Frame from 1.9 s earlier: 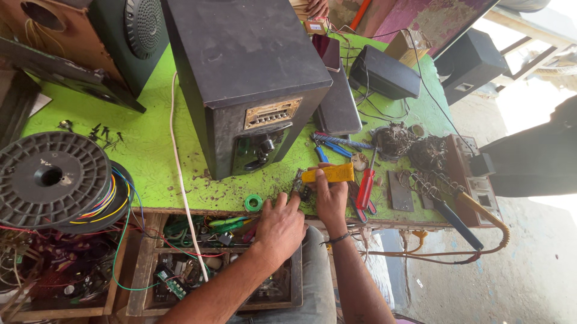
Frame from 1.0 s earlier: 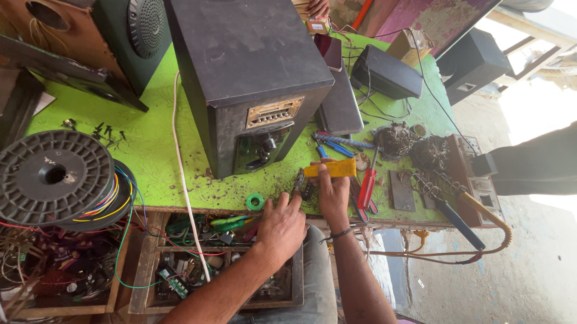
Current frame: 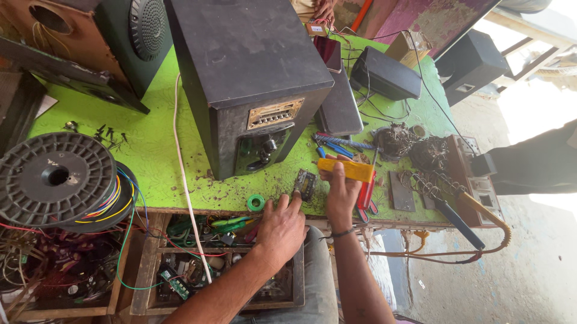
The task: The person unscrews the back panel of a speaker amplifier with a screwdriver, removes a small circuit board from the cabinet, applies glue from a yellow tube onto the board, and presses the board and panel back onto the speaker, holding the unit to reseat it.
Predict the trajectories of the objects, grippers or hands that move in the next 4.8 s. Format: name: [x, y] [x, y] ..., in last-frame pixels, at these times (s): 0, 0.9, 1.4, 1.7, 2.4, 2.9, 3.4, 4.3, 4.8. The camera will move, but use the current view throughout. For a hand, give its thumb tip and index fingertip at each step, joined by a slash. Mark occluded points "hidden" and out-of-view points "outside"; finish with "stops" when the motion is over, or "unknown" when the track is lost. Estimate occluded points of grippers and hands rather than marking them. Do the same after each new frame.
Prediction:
yellow and black glue tube: [348, 169] [348, 207] [354, 193] [356, 188] [363, 211] [334, 197] [331, 196] [329, 194] [343, 196]
left hand: [306, 230]/[295, 217] [312, 208]/[298, 212] [301, 180]/[287, 193] [281, 173]/[289, 185] [253, 211]/[262, 215] [310, 174]/[297, 182] stops
right hand: [340, 162]/[336, 153] [350, 197]/[343, 198] [353, 183]/[347, 185] [356, 180]/[348, 177] [353, 204]/[344, 197] [325, 190]/[320, 189] [319, 190]/[316, 188] [319, 188]/[317, 185] [339, 186]/[332, 183]

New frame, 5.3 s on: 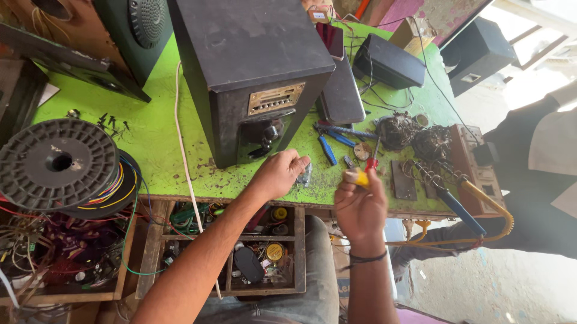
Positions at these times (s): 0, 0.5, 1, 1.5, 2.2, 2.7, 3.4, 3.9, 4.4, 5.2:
yellow and black glue tube: [360, 178] [353, 190] [323, 207] [300, 235] [280, 249] [219, 250] [164, 146] stops
left hand: [307, 158]/[295, 170] [302, 182]/[300, 180] [284, 211]/[288, 206] [280, 237]/[281, 231] [265, 262]/[258, 252] [185, 235]/[184, 210] [236, 223]/[239, 213] [295, 176]/[294, 180] [294, 180]/[293, 180] [290, 180]/[294, 180]
right hand: [376, 172]/[362, 173] [359, 181]/[347, 182] [325, 200]/[315, 196] [308, 224]/[294, 225] [299, 242]/[276, 236] [247, 246]/[246, 261] [272, 217]/[282, 188] [326, 182]/[312, 160] [325, 199]/[306, 180] [321, 183]/[305, 158]

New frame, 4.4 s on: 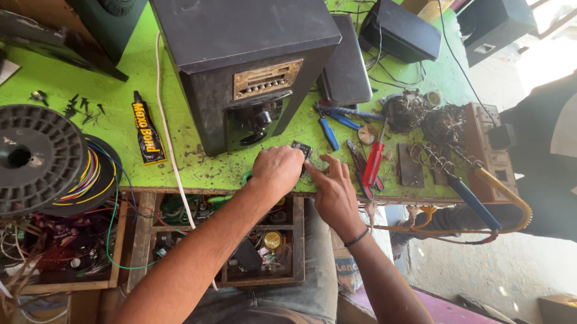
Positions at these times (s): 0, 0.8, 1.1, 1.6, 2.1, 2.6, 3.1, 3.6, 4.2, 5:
left hand: [293, 166]/[292, 166] [288, 166]/[292, 166] [287, 167]/[289, 168] [288, 165]/[287, 168] [300, 153]/[305, 154] [299, 140]/[319, 128] [286, 149]/[298, 139] [288, 155]/[303, 149] stops
right hand: [326, 188]/[306, 167] [321, 169]/[305, 143] [317, 168]/[298, 143] [325, 164]/[307, 135] [301, 175]/[324, 144] [294, 174]/[307, 146] [281, 175]/[297, 145] [278, 191]/[298, 163] [290, 188]/[311, 164] [296, 182]/[317, 161]

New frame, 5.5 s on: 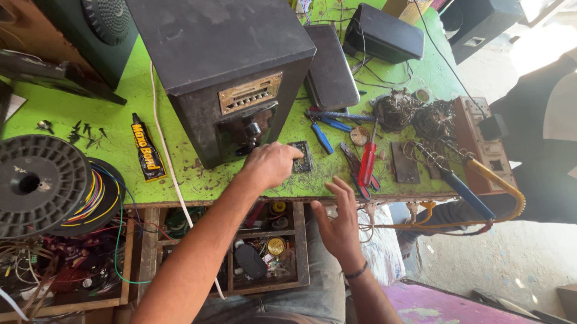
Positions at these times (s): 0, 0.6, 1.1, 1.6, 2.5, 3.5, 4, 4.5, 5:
small black faceplate panel: [300, 157] [305, 158] [305, 158] [295, 155] [256, 251] [249, 308] [253, 312] [232, 300] outside
left hand: [284, 157]/[303, 154] [303, 181]/[305, 113] [281, 216]/[288, 180] [222, 275]/[220, 244] [266, 289]/[258, 214] outside/[283, 277] outside/[280, 294] outside/[263, 271] outside/[311, 305]
right hand: [312, 201]/[327, 181] [333, 225]/[332, 206] [345, 215]/[338, 201] [287, 163]/[318, 138] [272, 276]/[301, 211] [278, 273]/[263, 272] [266, 286]/[266, 294] [333, 219]/[324, 211] [335, 207]/[336, 202]

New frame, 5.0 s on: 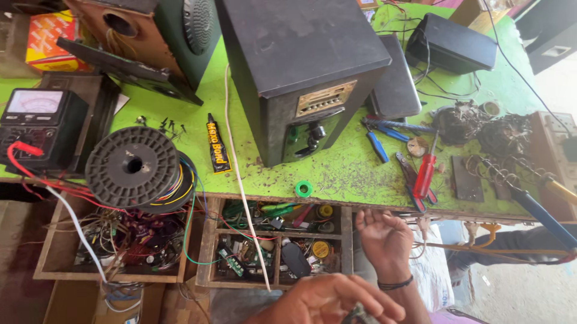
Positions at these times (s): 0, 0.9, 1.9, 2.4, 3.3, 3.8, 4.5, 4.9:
small black faceplate panel: [359, 316] [304, 258] [317, 219] [341, 209] [350, 175] [334, 116] [325, 105] [325, 104]
left hand: outside/[372, 305] [304, 297]/[309, 233] [302, 214]/[312, 209] [303, 224]/[314, 201] [252, 179]/[243, 153] [269, 99]/[267, 87] [298, 115]/[294, 81] [300, 113]/[295, 81]
right hand: [387, 217]/[389, 212] [399, 216]/[391, 208] [336, 236]/[343, 228] [360, 221]/[365, 218] [372, 188]/[377, 188] [359, 126]/[366, 124] [347, 113]/[353, 107] [347, 113]/[351, 108]

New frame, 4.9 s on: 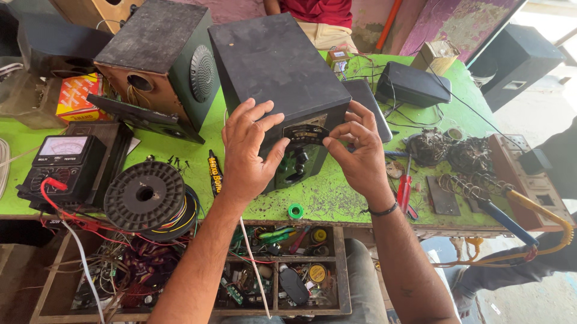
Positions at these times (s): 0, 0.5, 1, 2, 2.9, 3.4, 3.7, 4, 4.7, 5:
right hand: [326, 141]/[329, 137] [325, 141]/[329, 137] [323, 138]/[328, 134] [322, 131]/[331, 127] [348, 136]/[347, 134] [399, 214]/[382, 227] [377, 221]/[374, 227] [337, 227]/[330, 231] [366, 120]/[359, 116] [342, 122]/[368, 98]

